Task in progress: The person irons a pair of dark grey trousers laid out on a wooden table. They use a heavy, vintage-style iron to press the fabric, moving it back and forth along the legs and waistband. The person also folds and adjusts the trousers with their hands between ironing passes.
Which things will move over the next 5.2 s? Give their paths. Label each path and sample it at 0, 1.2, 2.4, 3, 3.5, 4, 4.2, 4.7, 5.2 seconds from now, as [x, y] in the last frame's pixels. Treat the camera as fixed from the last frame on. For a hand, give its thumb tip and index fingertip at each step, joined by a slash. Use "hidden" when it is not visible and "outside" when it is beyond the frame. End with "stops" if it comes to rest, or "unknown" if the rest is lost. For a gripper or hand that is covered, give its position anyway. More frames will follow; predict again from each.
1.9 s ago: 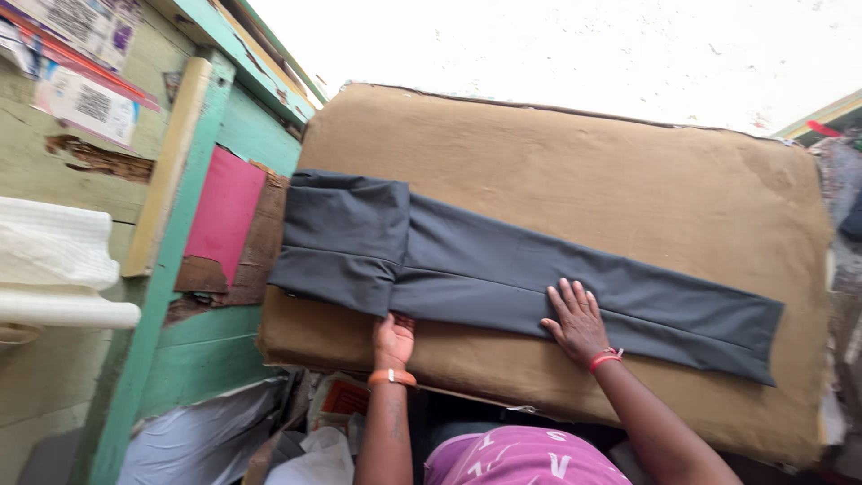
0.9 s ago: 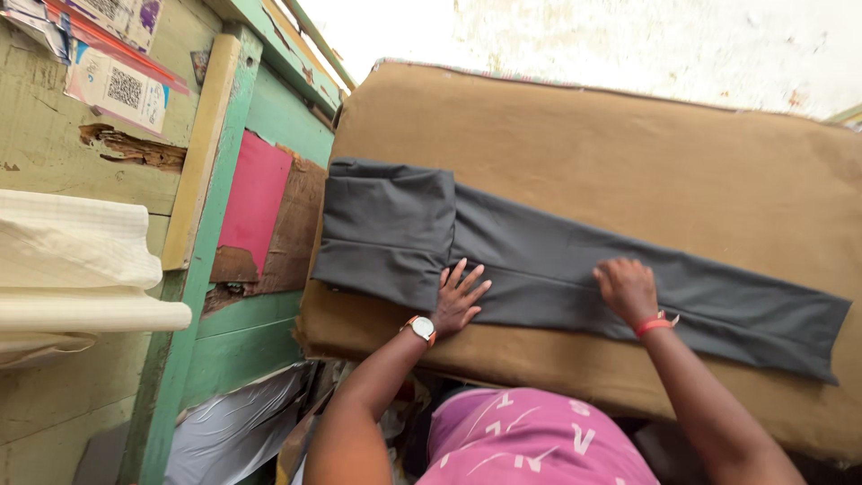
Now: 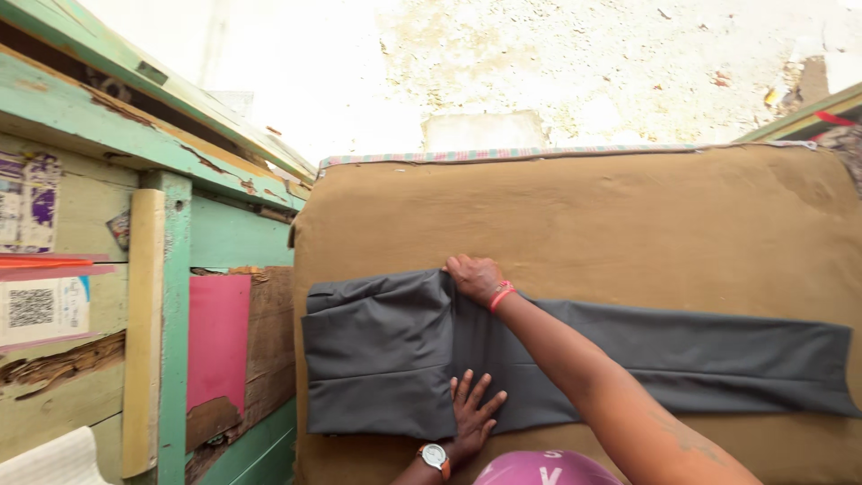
dark grey trousers: [525, 361] [545, 334] [554, 336] [556, 337] [565, 343] [549, 332] [547, 329] [545, 335] [529, 344]
left hand: [494, 419]/[504, 394] [530, 367]/[529, 340] [556, 366]/[547, 330] [620, 384]/[617, 345] [625, 382]/[615, 340] [662, 406]/[671, 400] [656, 402]/[666, 394] [591, 407]/[593, 407] [584, 431]/[586, 427]
right hand: [445, 270]/[455, 269] [828, 386]/[843, 387] [860, 357]/outside [860, 344]/outside outside outside outside [849, 411]/[852, 413] [849, 396]/[858, 381]

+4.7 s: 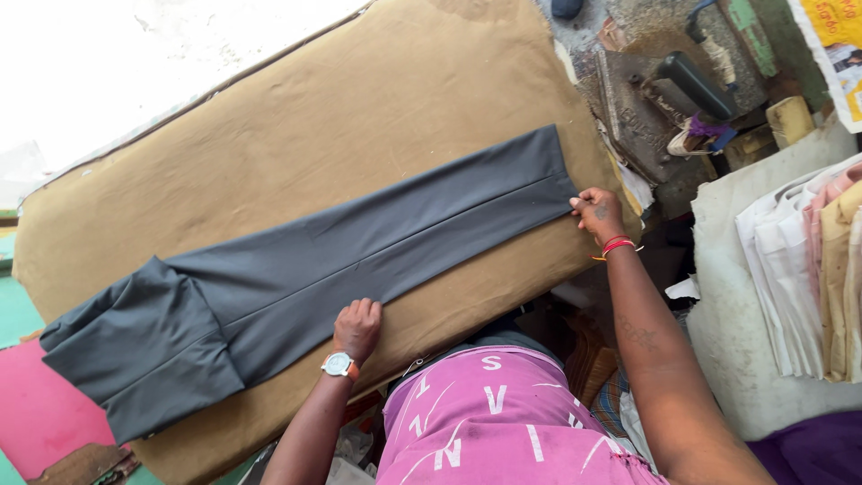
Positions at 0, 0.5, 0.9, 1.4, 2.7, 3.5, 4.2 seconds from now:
dark grey trousers: [307, 276] [315, 287] [318, 302] [317, 305] [298, 295] [295, 310] [291, 288]
left hand: [373, 314]/[375, 313] [387, 333]/[391, 328] [286, 403]/[288, 402] [281, 412]/[290, 412] [83, 350]/[68, 345] [232, 308]/[221, 280] [364, 298]/[337, 271]
right hand: [570, 198]/[574, 198] [548, 191]/[549, 176] [358, 325]/[338, 302] [301, 394]/[274, 363] [196, 336]/[183, 300] [314, 282]/[306, 245] [355, 253]/[339, 233]

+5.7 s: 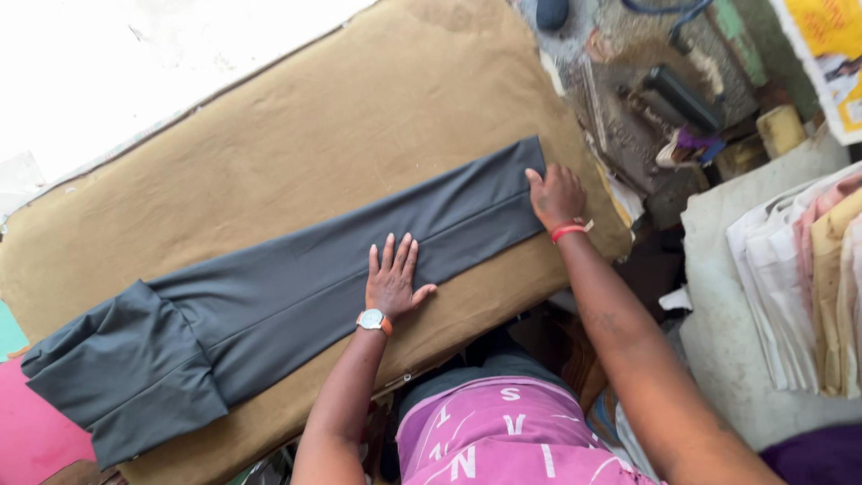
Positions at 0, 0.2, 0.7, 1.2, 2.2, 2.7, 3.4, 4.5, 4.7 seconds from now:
dark grey trousers: [296, 290] [295, 292] [286, 305] [276, 300] [270, 314] [259, 310] [280, 326] [286, 336] [285, 343]
dark blue rolled cloth pad: [551, 12] [551, 12] [551, 12] [551, 12] outside outside [416, 176] [340, 348] [284, 431]
left hand: [435, 286]/[412, 242] [437, 284]/[414, 239] [435, 281]/[420, 240] [437, 262]/[421, 229] [480, 236]/[457, 207] [484, 229]/[460, 199] [441, 262]/[428, 245] [266, 428]/[276, 437] [267, 436]/[277, 445]
right hand: [529, 172]/[549, 176] [543, 170]/[553, 173] [393, 269]/[389, 231] [493, 202]/[510, 163] outside outside [414, 181]/[397, 163] [353, 364]/[316, 370] [302, 431]/[266, 453]

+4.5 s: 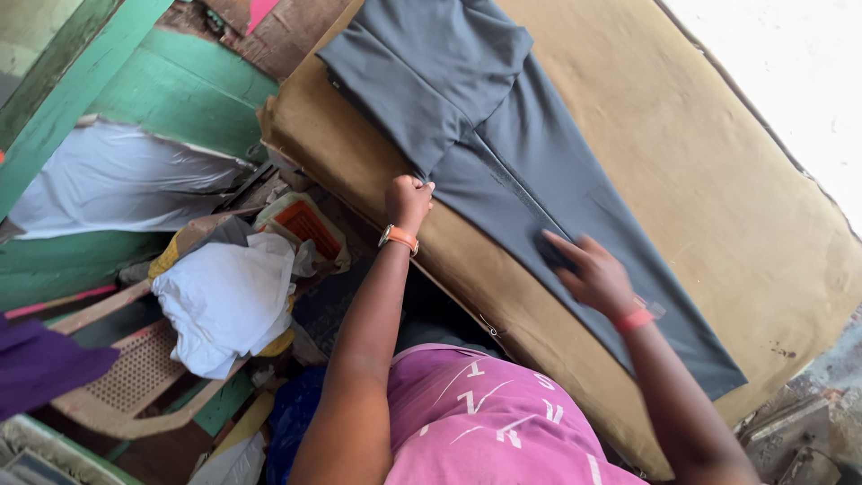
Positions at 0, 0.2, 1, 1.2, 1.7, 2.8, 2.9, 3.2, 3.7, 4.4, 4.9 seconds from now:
dark grey trousers: [525, 182] [519, 183] [509, 187] [529, 187] [523, 201] [537, 186] [558, 189] [567, 189] [565, 186] [567, 173] [561, 142]
dark blue rolled cloth pad: [563, 252] [457, 211] [521, 109] [553, 53] [638, 212] [763, 382] [706, 328] [678, 411] [696, 419] [689, 296] [718, 330]
left hand: [432, 183]/[424, 195] [429, 188]/[418, 199] [495, 222]/[501, 172] [499, 220]/[505, 172] [520, 104]/[543, 79] [592, 204]/[619, 185] [597, 256]/[616, 247] [598, 288]/[623, 262] [600, 291]/[626, 265] [604, 307]/[635, 278] [610, 306]/[637, 275]
right hand: [566, 273]/[551, 236] [474, 233]/[448, 202] [528, 132]/[504, 106] [557, 80]/[536, 53] [609, 231]/[630, 202] [736, 375]/[762, 367] [685, 336]/[712, 325] [692, 408]/[717, 405] [675, 407]/[716, 404] [676, 314]/[692, 292] [698, 342]/[723, 326]

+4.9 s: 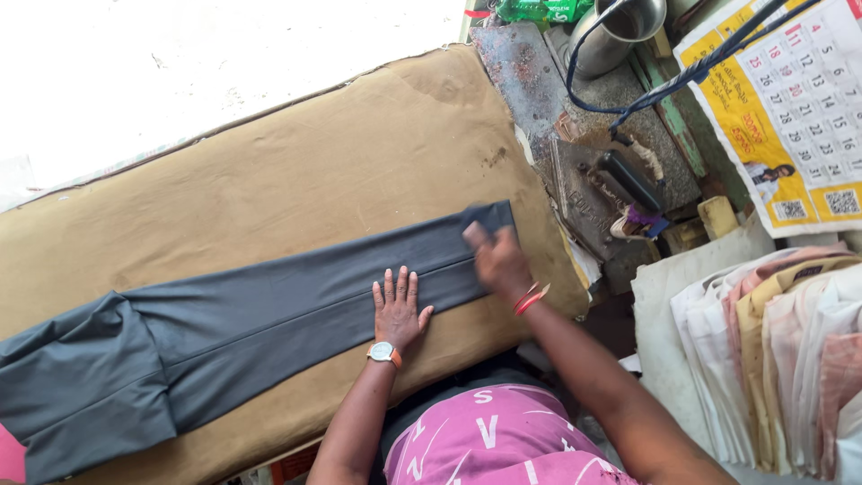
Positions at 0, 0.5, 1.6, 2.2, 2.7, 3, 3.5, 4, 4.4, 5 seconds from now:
dark grey trousers: [259, 317] [276, 346] [258, 363] [236, 380] [211, 403] [192, 418] [214, 386] [209, 404] [277, 393] [332, 379]
heavy metal iron with black handle: [613, 195] [613, 195] [526, 243] [315, 381] [273, 409] [270, 411] [265, 417] [249, 421] stops
dark blue rolled cloth pad: [480, 225] [559, 79] [548, 103] stops
left hand: [432, 308]/[412, 274] [462, 320]/[445, 297] [277, 416]/[285, 419] [225, 479]/[229, 475] outside outside [134, 481]/[120, 476] outside outside [418, 455]/[414, 443]
right hand: [481, 253]/[471, 231] [552, 112]/[561, 92] [506, 274]/[529, 257] [280, 449]/[290, 413] outside/[241, 455] outside/[232, 463] outside/[223, 467] outside/[195, 478] [382, 374]/[359, 346] [542, 262]/[548, 233]

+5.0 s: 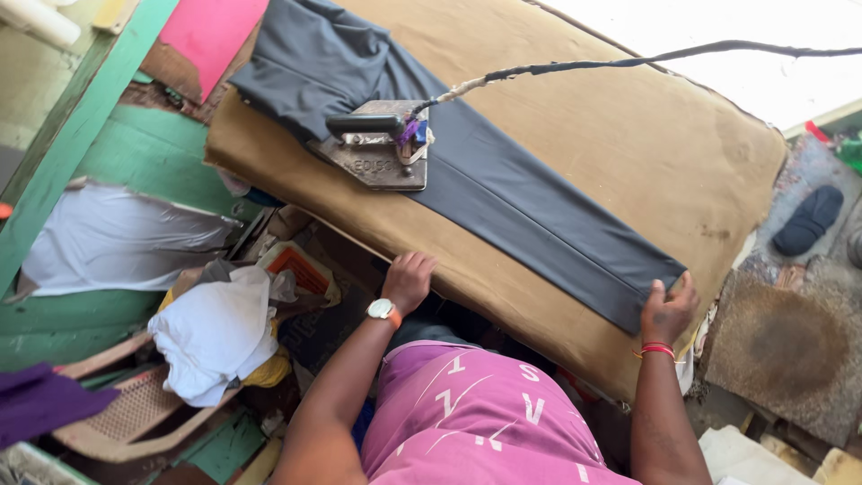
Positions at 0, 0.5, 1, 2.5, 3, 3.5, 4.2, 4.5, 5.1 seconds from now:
dark grey trousers: [451, 162] [431, 141] [439, 156] [427, 122] [438, 114] [430, 103] [428, 111] [438, 105] [424, 117]
heavy metal iron with black handle: [377, 141] [377, 141] [377, 141] [480, 179] [411, 176] [410, 172] [409, 172] [416, 172] [490, 204]
left hand: [429, 269]/[434, 262] [463, 265]/[472, 224] [404, 182]/[416, 170] [478, 176]/[480, 156] [404, 159]/[414, 155] [400, 155]/[408, 149] [398, 155]/[404, 148] [403, 157]/[410, 149] [480, 194]/[491, 181]
right hand: [656, 283]/[687, 274] [652, 273]/[655, 286] [655, 285]/[655, 298] [650, 290]/[649, 302] [651, 284]/[652, 296] [540, 218]/[536, 207] [475, 204]/[493, 179] [622, 260]/[650, 245] [610, 242]/[633, 232]

